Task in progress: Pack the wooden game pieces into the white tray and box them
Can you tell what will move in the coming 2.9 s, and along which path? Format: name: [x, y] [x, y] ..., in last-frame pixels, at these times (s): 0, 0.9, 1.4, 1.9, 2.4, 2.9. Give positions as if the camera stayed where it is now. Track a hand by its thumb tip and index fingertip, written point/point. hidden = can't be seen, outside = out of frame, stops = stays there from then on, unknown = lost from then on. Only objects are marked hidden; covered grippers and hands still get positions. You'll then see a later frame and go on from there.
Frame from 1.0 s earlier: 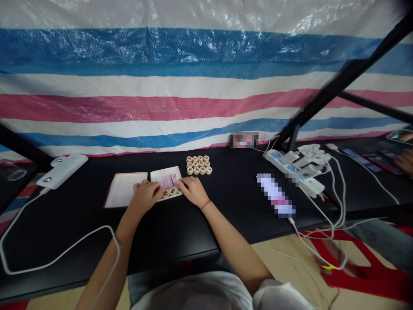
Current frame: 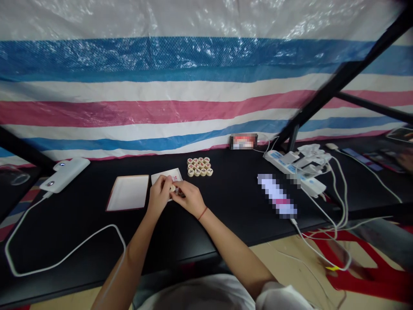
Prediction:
round wooden chess piece: [173, 188] [166, 183] [179, 187] [195, 178] [191, 179] hidden
left hand: [170, 177]/[169, 186] [166, 176]/[170, 175] [176, 182]/[183, 181] [178, 199]/[177, 184] [175, 199]/[173, 191] [173, 197]/[169, 188]
right hand: [171, 192]/[170, 187] [174, 193]/[174, 183] [177, 190]/[176, 183] [194, 180]/[197, 178] [192, 182]/[192, 180] [182, 189]/[186, 180]

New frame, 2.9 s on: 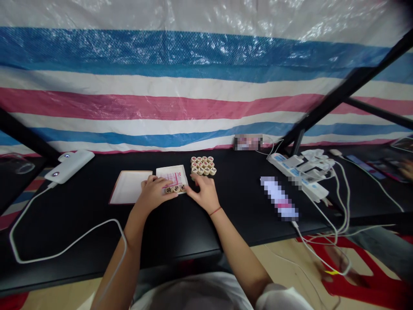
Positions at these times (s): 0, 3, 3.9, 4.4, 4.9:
round wooden chess piece: hidden hidden [187, 179] [207, 178] [202, 178]
round wooden chess piece: hidden [175, 171] [198, 182] [202, 179] hidden
left hand: [176, 194]/[172, 184] [179, 173]/[178, 167] [185, 184]/[187, 174] [188, 192]/[185, 179] [182, 195]/[183, 186]

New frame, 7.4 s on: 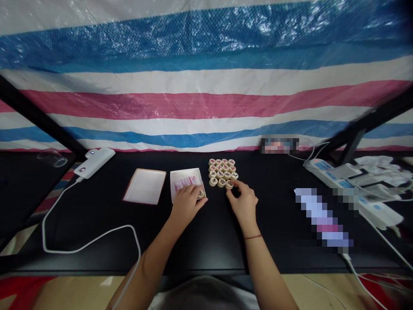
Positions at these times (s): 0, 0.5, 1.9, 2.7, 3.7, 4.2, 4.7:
round wooden chess piece: [201, 194] [201, 195] [234, 184] [237, 186] hidden hidden hidden
round wooden chess piece: hidden hidden hidden [206, 192] [235, 184] stops
left hand: [204, 199]/[203, 190] [204, 199]/[204, 191] [202, 200]/[199, 195] [202, 193]/[208, 189] [200, 198]/[203, 199] [196, 201]/[189, 176] [194, 200]/[187, 174]
right hand: [229, 187]/[230, 183] [212, 202]/[206, 189] [230, 188]/[231, 182] [212, 195]/[209, 191] [237, 187]/[237, 185] [196, 185]/[192, 183] [200, 180]/[198, 178]

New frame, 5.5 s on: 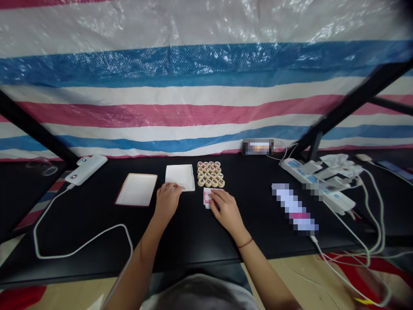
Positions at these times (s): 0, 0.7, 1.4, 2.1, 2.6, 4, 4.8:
white square tray: [180, 177] [180, 178] [180, 178] [180, 178] [180, 183] [182, 192] [183, 194]
folded red-lined game board sheet: [212, 197] [215, 198] [215, 198] [215, 198] [212, 198] [174, 194] [175, 199]
left hand: [179, 192]/[183, 189] [180, 199]/[178, 205] [181, 199]/[177, 208] [182, 199]/[178, 209] [176, 200]/[182, 196] [166, 184]/[167, 180] [165, 186]/[167, 182]
right hand: [213, 200]/[208, 196] [185, 202]/[189, 207] [187, 202]/[191, 208] [187, 203]/[192, 209] [210, 207]/[207, 198] [178, 194]/[178, 188] [192, 164]/[192, 163]

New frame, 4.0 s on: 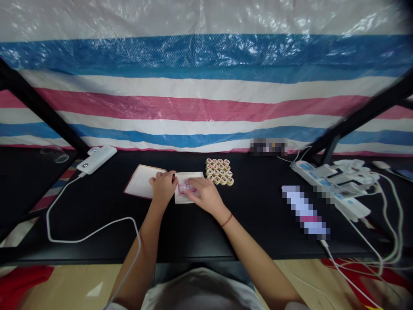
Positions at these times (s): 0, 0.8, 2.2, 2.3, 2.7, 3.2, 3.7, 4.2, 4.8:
white square tray: [190, 187] [191, 190] [190, 192] [190, 192] [191, 192] [191, 191] [191, 191] [194, 195] [197, 196]
folded red-lined game board sheet: [188, 187] [195, 191] stops
round wooden chess piece: [209, 161] [205, 156] [182, 179] [180, 180] [185, 180] [181, 181] [181, 181] hidden hidden
round wooden chess piece: hidden hidden [216, 161] [216, 161] [216, 161] [216, 161] [216, 161] [214, 158] [214, 152]
left hand: [175, 178]/[176, 174] [174, 180]/[176, 176] [181, 184]/[181, 173] [181, 184]/[181, 173] [182, 182]/[184, 177] [181, 182]/[184, 178] [180, 184]/[184, 178] [183, 183]/[186, 178] [185, 186]/[186, 182]
right hand: [188, 189]/[188, 182] [202, 160]/[202, 159] [185, 182]/[181, 182] [184, 182]/[181, 181] [188, 188]/[187, 189] [186, 193]/[190, 190] [186, 191]/[190, 191] [212, 159]/[213, 159] [213, 159]/[211, 155]

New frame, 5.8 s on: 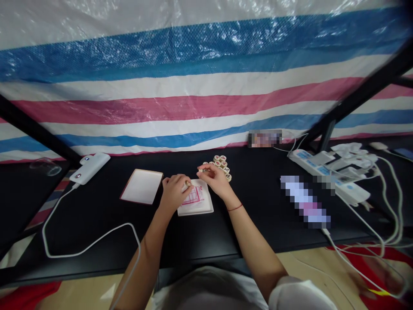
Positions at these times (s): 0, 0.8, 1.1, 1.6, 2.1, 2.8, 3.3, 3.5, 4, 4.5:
round wooden chess piece: [205, 171] [189, 188] [187, 185] hidden hidden hidden hidden hidden hidden hidden
round wooden chess piece: hidden [216, 159] [216, 159] [216, 158] [214, 153] [191, 181] [192, 182] [187, 185] stops
left hand: [190, 185]/[189, 183] [185, 190]/[184, 180] [183, 190]/[184, 181] [187, 189]/[189, 179] [188, 187]/[191, 180] [194, 185]/[196, 178] [193, 185]/[193, 184] [193, 184]/[191, 184] [189, 182]/[192, 175] [190, 182]/[190, 178]
right hand: [197, 174]/[199, 170] [190, 191]/[187, 189] [190, 188]/[187, 187] [211, 159]/[210, 154] [214, 160]/[213, 158] [193, 183]/[193, 175] [204, 173]/[204, 170] [206, 171]/[207, 169] [206, 172]/[206, 171] [204, 174]/[205, 173]

